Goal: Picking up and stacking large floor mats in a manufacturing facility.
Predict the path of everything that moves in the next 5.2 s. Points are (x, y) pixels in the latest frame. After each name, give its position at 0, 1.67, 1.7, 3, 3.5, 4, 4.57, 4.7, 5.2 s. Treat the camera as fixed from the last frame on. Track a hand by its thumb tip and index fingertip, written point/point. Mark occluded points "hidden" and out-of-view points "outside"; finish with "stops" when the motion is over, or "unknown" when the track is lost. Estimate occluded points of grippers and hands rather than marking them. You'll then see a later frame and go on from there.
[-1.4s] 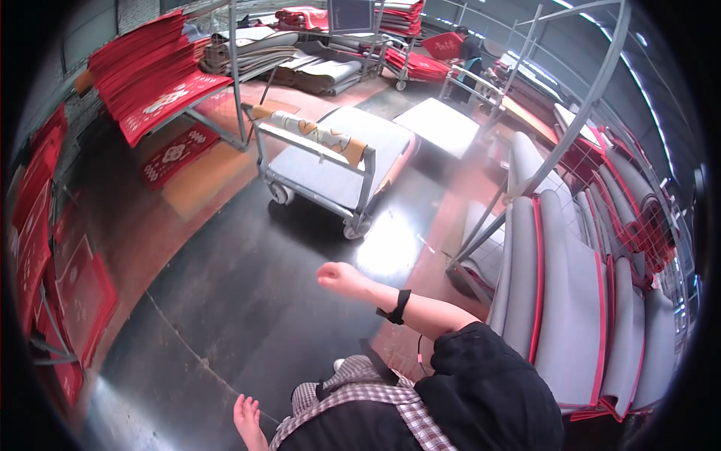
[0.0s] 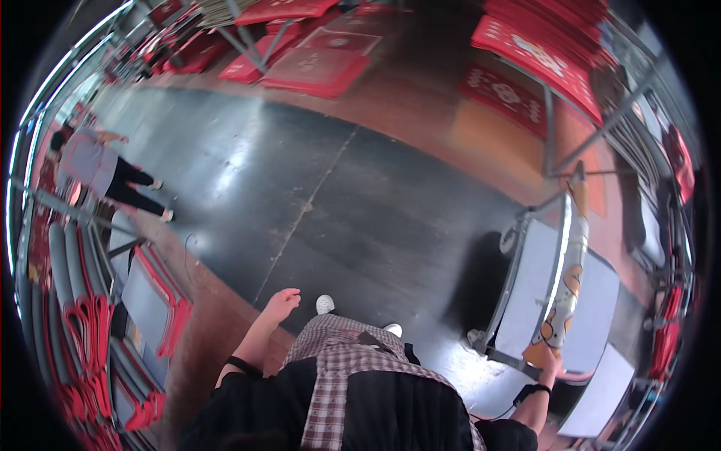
metal platform cart with wrapped handle: (558, 299) (267, 199) (262, 200) (196, 118) (198, 103) (166, 100) (166, 100) (166, 100) (159, 95)
left hand: (298, 298)/(297, 291) (145, 267)/(147, 265) (143, 266)/(145, 265) (124, 186)/(125, 190) (127, 202)/(129, 214) (133, 233)/(141, 242) (93, 194)/(90, 203) (88, 187)/(86, 196) (102, 177)/(101, 187)
right hand: (546, 345)/(549, 345) (305, 174)/(310, 177) (299, 170)/(305, 172) (211, 75)/(216, 80) (195, 58)/(199, 55) (147, 171)/(151, 173) (134, 166)/(139, 169) (133, 154)/(136, 157) (153, 121)/(156, 122)

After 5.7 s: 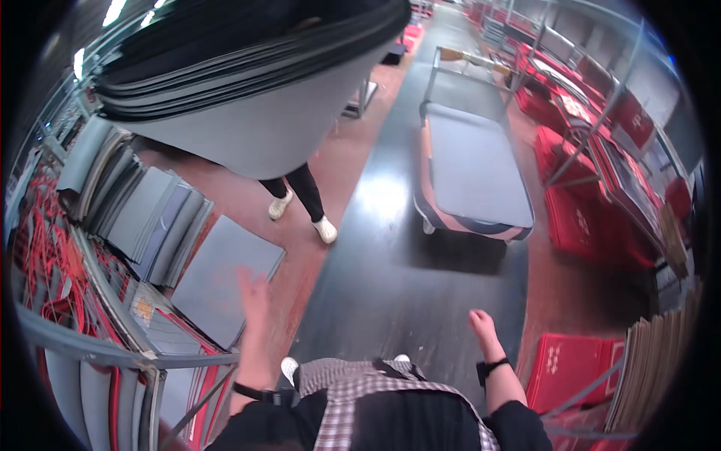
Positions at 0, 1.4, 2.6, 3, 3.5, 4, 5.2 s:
small stack of gray floor mats: (223, 276) (223, 276) (223, 276) (223, 276) (236, 266) (208, 250) (285, 335)
left hand: (261, 277)/(239, 263) (437, 212)/(413, 211) (320, 272)/(324, 280) (279, 214)/(279, 224) (277, 221)/(277, 232) (273, 224)/(281, 219) (327, 299)/(339, 313)
right hand: (470, 311)/(468, 312) (483, 209)/(476, 210) (228, 189)/(228, 190) (231, 222)/(227, 223) (224, 233)/(225, 238) (208, 221)/(211, 224) (228, 327)/(232, 328)

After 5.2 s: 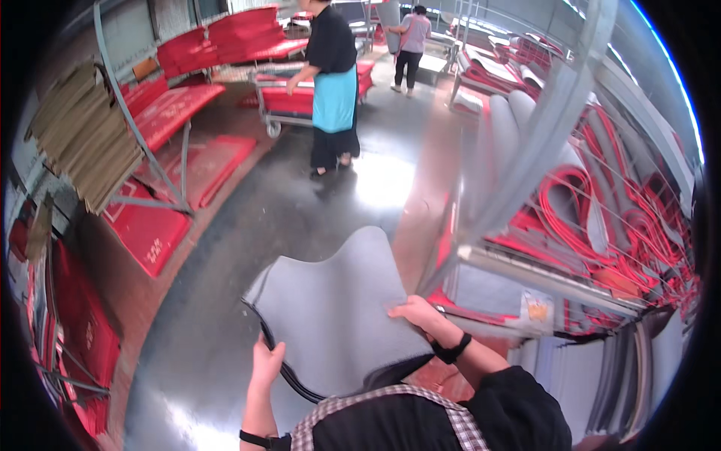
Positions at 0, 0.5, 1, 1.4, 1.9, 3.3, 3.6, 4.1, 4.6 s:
small stack of gray floor mats: (336, 316) (362, 200) (399, 138) (420, 110) (421, 83) (405, 49) (395, 45) (386, 40) (381, 35)
left hand: (282, 343)/(276, 330) (315, 202)/(312, 194) (365, 128)/(366, 123) (390, 99)/(388, 97) (399, 72)/(398, 71) (395, 45)/(393, 46) (388, 41)/(385, 42) (378, 37)/(374, 36) (376, 28)/(373, 30)
right hand: (392, 314)/(392, 315) (403, 196)/(401, 199) (425, 136)/(426, 141) (443, 106)/(441, 109) (441, 78)/(441, 80) (420, 42)/(419, 44) (411, 38)/(410, 40) (400, 34)/(399, 36) (392, 31)/(392, 32)

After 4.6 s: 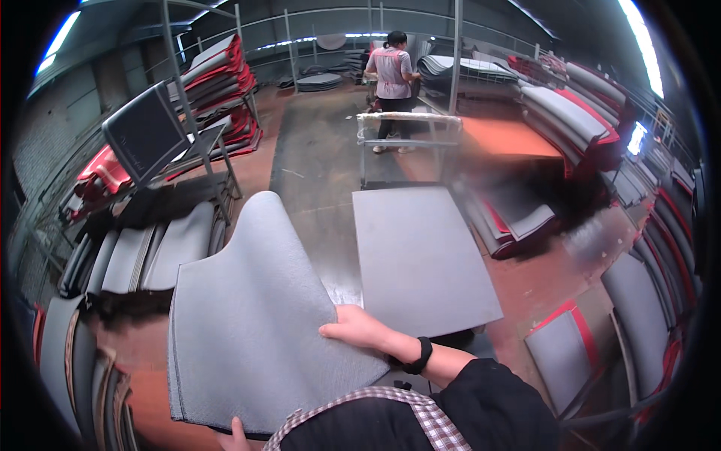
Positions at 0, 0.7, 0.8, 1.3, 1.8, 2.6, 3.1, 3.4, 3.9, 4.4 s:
small stack of gray floor mats: (261, 327) (268, 189) (270, 183) (293, 137) (323, 111) (445, 54) (497, 101) (470, 81) stops
left hand: (233, 416)/(223, 411) (225, 201)/(217, 201) (227, 192)/(220, 192) (256, 131)/(253, 132) (294, 98)/(290, 102) (404, 50)/(406, 49) (430, 63)/(433, 67) (433, 61)/(436, 63) (448, 83)/(450, 87) (471, 94)/(474, 97)
right hand: (326, 330)/(322, 321) (295, 170)/(298, 170) (296, 159)/(301, 163) (306, 118)/(309, 120) (334, 94)/(337, 96) (435, 33)/(442, 35) (488, 71)/(492, 69) (451, 49)/(457, 49) (453, 57)/(458, 58) (485, 81)/(487, 86)

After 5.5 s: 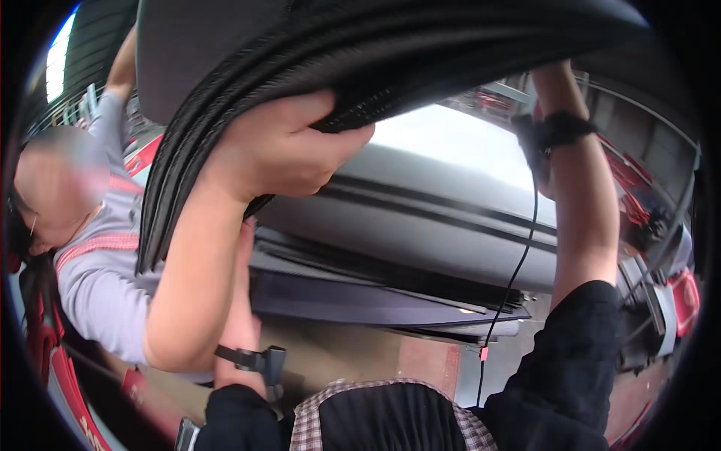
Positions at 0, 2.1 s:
left hand: (287, 141)/(317, 139) (493, 216)/(490, 197)
right hand: outside (578, 155)/(566, 155)

